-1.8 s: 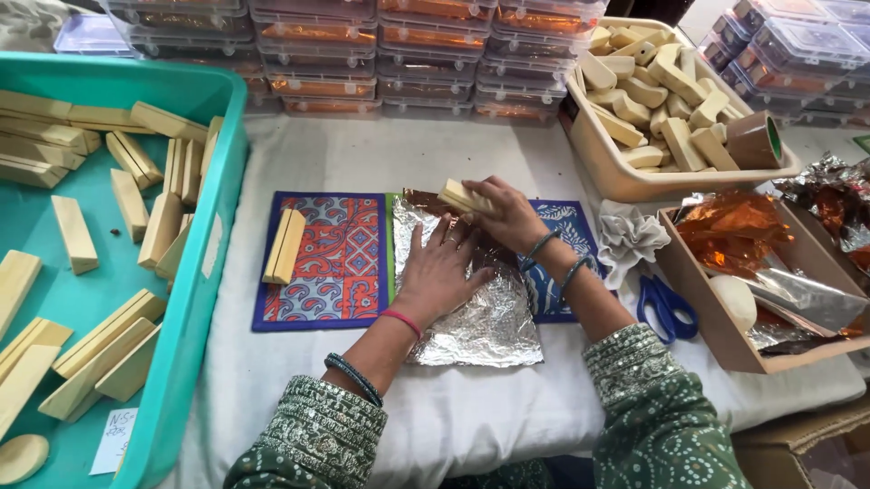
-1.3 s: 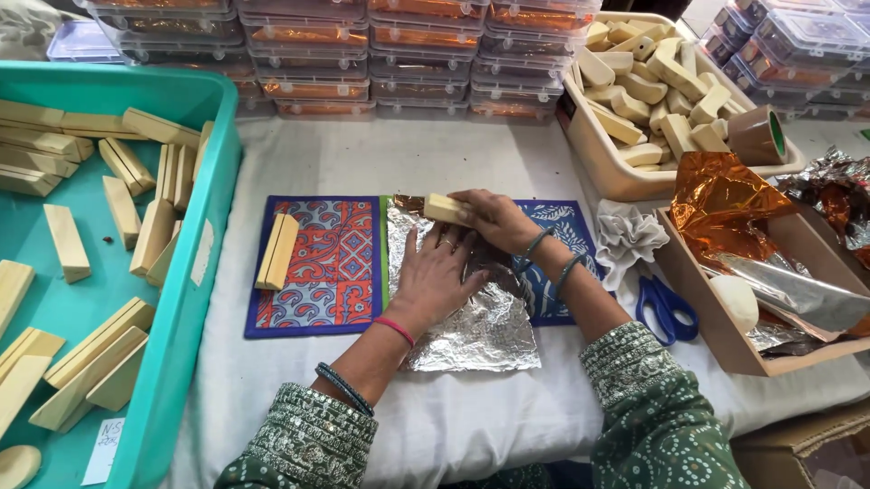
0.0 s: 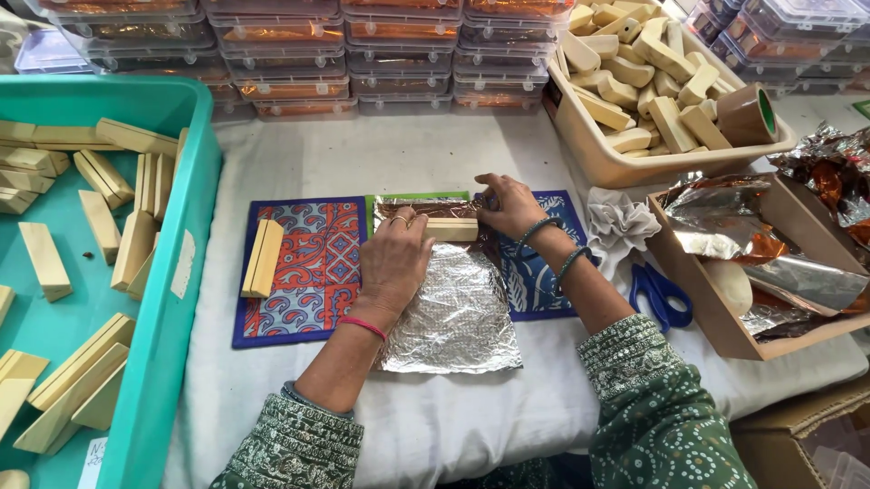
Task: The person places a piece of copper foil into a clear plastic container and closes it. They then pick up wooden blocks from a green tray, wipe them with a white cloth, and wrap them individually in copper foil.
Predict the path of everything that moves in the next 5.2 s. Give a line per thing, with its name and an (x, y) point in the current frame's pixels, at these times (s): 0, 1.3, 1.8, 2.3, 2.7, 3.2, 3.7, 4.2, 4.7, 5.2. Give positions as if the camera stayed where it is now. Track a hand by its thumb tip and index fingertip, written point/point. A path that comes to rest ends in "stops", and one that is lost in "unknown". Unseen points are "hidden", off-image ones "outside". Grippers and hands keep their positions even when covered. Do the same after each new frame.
left hand: (433, 243)/(423, 219) (420, 229)/(422, 226) (420, 241)/(425, 242) (427, 229)/(413, 201) (426, 243)/(417, 219) (425, 243)/(417, 216) (428, 243)/(420, 219) (427, 245)/(418, 219) (424, 234)/(424, 208) (421, 237)/(423, 185)
right hand: (476, 212)/(477, 179) (502, 226)/(491, 225) (471, 230)/(471, 210) (469, 238)/(470, 216) (509, 220)/(501, 210) (497, 228)/(492, 219) (503, 223)/(505, 217) (471, 236)/(464, 215) (469, 235)/(470, 208) (468, 231)/(462, 204)

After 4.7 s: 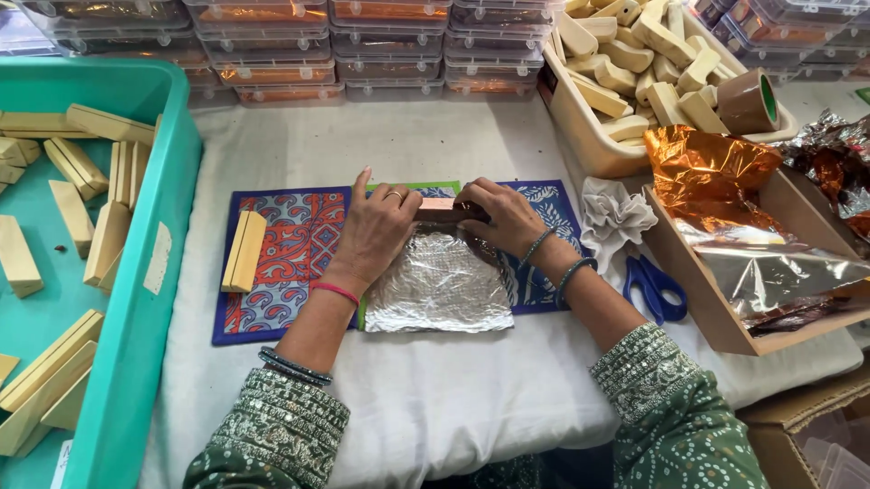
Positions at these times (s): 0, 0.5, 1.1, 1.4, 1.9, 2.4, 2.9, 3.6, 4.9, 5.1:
copper and silver foil sheet: (438, 269) (436, 267) (436, 266) (433, 264) (436, 265) (431, 255) (434, 253) (419, 245) stops
left hand: (414, 226)/(414, 199) (411, 229)/(412, 175) (406, 229)/(407, 200) (400, 228)/(402, 200) (395, 232)/(403, 212) (403, 236)/(403, 216) (388, 222)/(399, 203) (356, 216)/(347, 198) (399, 236)/(394, 189) (400, 232)/(398, 210)
right hand: (460, 227)/(461, 199) (459, 223)/(453, 195) (459, 226)/(452, 200) (458, 231)/(456, 207) (462, 229)/(455, 216) (462, 237)/(458, 229) (455, 233)/(449, 203) (452, 228)/(451, 205) (457, 232)/(443, 212) (456, 237)/(443, 219)

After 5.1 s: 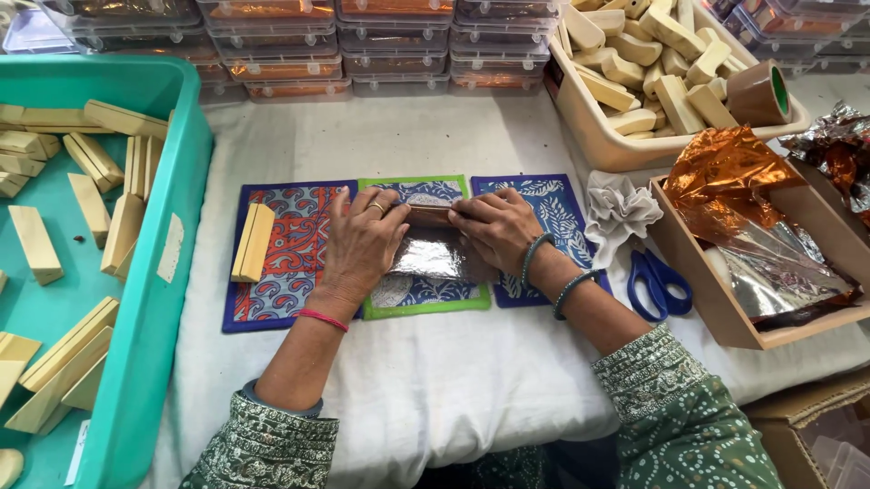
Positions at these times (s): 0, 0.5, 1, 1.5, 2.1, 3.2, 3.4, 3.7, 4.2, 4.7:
copper and silver foil sheet: (431, 242) (427, 243) (429, 242) (416, 224) (420, 233) (432, 242) (434, 245) (433, 258) (427, 265) (425, 254)
left hand: (407, 228)/(406, 206) (400, 231)/(402, 218) (436, 255)/(426, 249) (469, 296)/(454, 250) (458, 300)/(451, 263) (407, 251)/(402, 233) (407, 255)/(408, 218) (402, 274)/(409, 249) (409, 283)/(397, 259) (418, 253)/(409, 232)
right hand: (463, 233)/(450, 215) (458, 246)/(449, 232) (459, 234)/(460, 214) (462, 227)/(465, 211) (469, 234)/(457, 217) (457, 255)/(449, 226) (461, 258)/(453, 230) (458, 269)/(447, 247) (458, 275)/(437, 240) (451, 267)/(439, 239)

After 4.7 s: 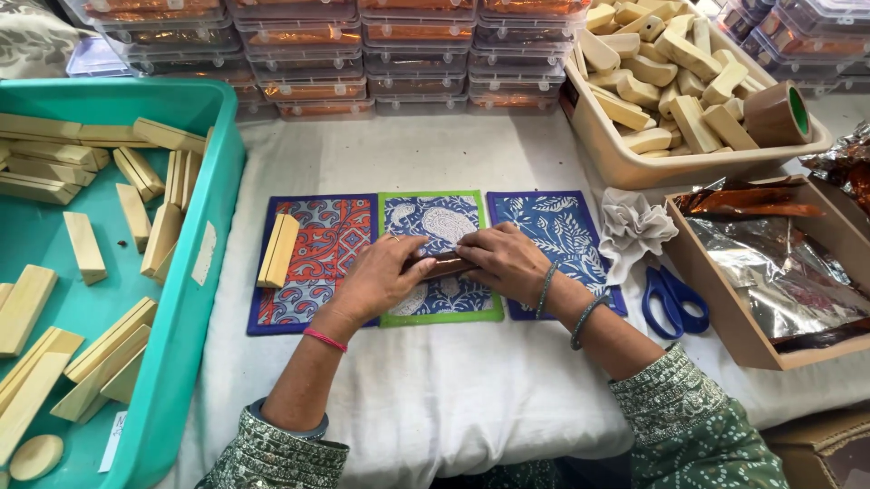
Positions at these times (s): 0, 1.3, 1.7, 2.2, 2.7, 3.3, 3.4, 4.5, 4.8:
copper and silver foil sheet: (442, 265) (439, 264) (441, 265) (440, 261) (444, 222) (377, 215) (362, 216) (258, 233) (275, 240)
pale wooden block bundle: (279, 250) (279, 250) (279, 250) (279, 250) (279, 250) (279, 250) (279, 250) (324, 210) (335, 201)
left hand: (435, 264)/(427, 244) (416, 259)/(416, 235) (416, 265)/(418, 260) (430, 290)/(407, 259) (433, 255)/(395, 194) (382, 226)/(389, 224) (364, 228)/(372, 226) (278, 249)/(281, 240) (289, 246)/(289, 249)
right hand: (467, 278)/(455, 251) (469, 259)/(454, 250) (470, 262)/(466, 253) (471, 270)/(460, 248) (483, 242)/(466, 247) (416, 237)/(397, 243) (397, 240)/(380, 244) (305, 260)/(282, 241) (349, 221)/(355, 203)

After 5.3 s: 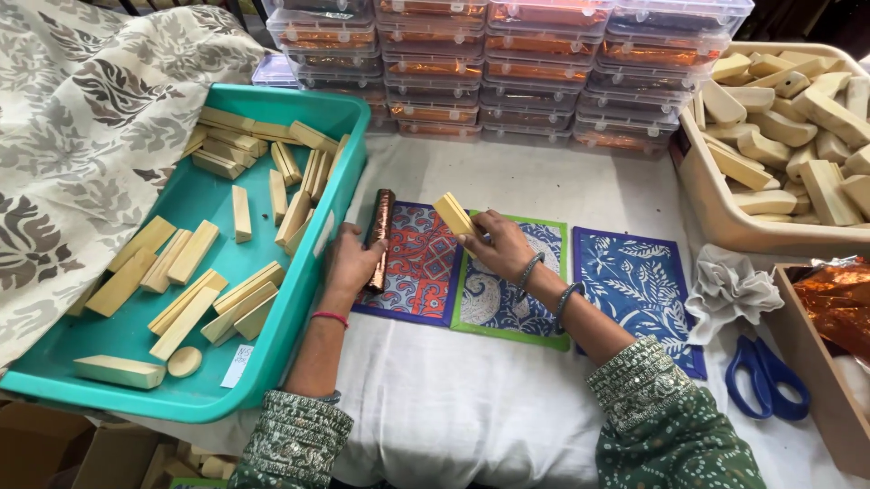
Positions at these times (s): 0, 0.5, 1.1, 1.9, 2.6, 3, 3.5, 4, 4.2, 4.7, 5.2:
pale wooden block bundle: (458, 219) (452, 227) (417, 282) stops
copper and silver foil sheet: hidden hidden hidden outside outside outside (617, 237) (578, 273) (584, 269) (587, 248) (526, 272)
left hand: (388, 243)/(359, 234) (371, 242)/(366, 242) (490, 211)/(494, 207) (522, 263)/(516, 247) (517, 271)/(508, 259) (518, 269)/(510, 258) (539, 272)/(531, 227) (527, 282)/(529, 242) (517, 249)/(515, 223) (563, 300)/(564, 289) (497, 245)/(524, 252)
right hand: (458, 237)/(471, 230) (453, 243)/(468, 231) (491, 315)/(489, 289) outside outside outside (687, 218)/(669, 213) (651, 235)/(636, 235) (654, 235)/(643, 235) (671, 225)/(661, 232) (559, 328)/(543, 314)

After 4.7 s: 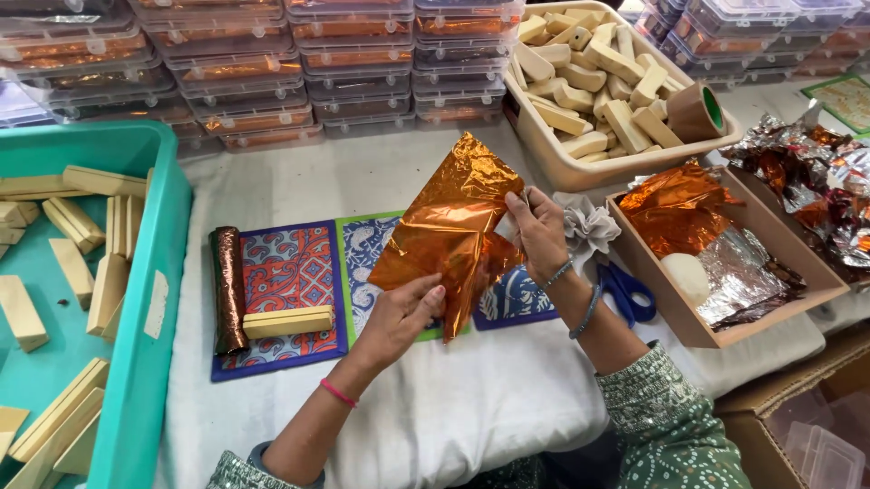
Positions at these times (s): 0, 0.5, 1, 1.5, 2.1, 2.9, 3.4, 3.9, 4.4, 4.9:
copper and silver foil sheet: (449, 234) (394, 274) (402, 280) (414, 281) (421, 265) (430, 276) (416, 266) (417, 264) (421, 272) (399, 268)
left hand: (440, 291)/(440, 279) (363, 255)/(393, 253) (378, 284)/(329, 235) (383, 285)/(384, 235) (375, 262)/(353, 211) (420, 301)/(407, 300) (428, 322)/(405, 326) (441, 273)/(429, 245) (462, 295)/(436, 252) (460, 294)/(447, 243)
right hand: (512, 193)/(507, 202) (441, 321)/(423, 314) (432, 349)/(415, 342) (433, 343)/(426, 337) (438, 327)/(424, 318) (440, 283)/(427, 271) (429, 294)/(420, 272) (452, 282)/(435, 257) (454, 254)/(450, 227) (414, 269)/(399, 247)

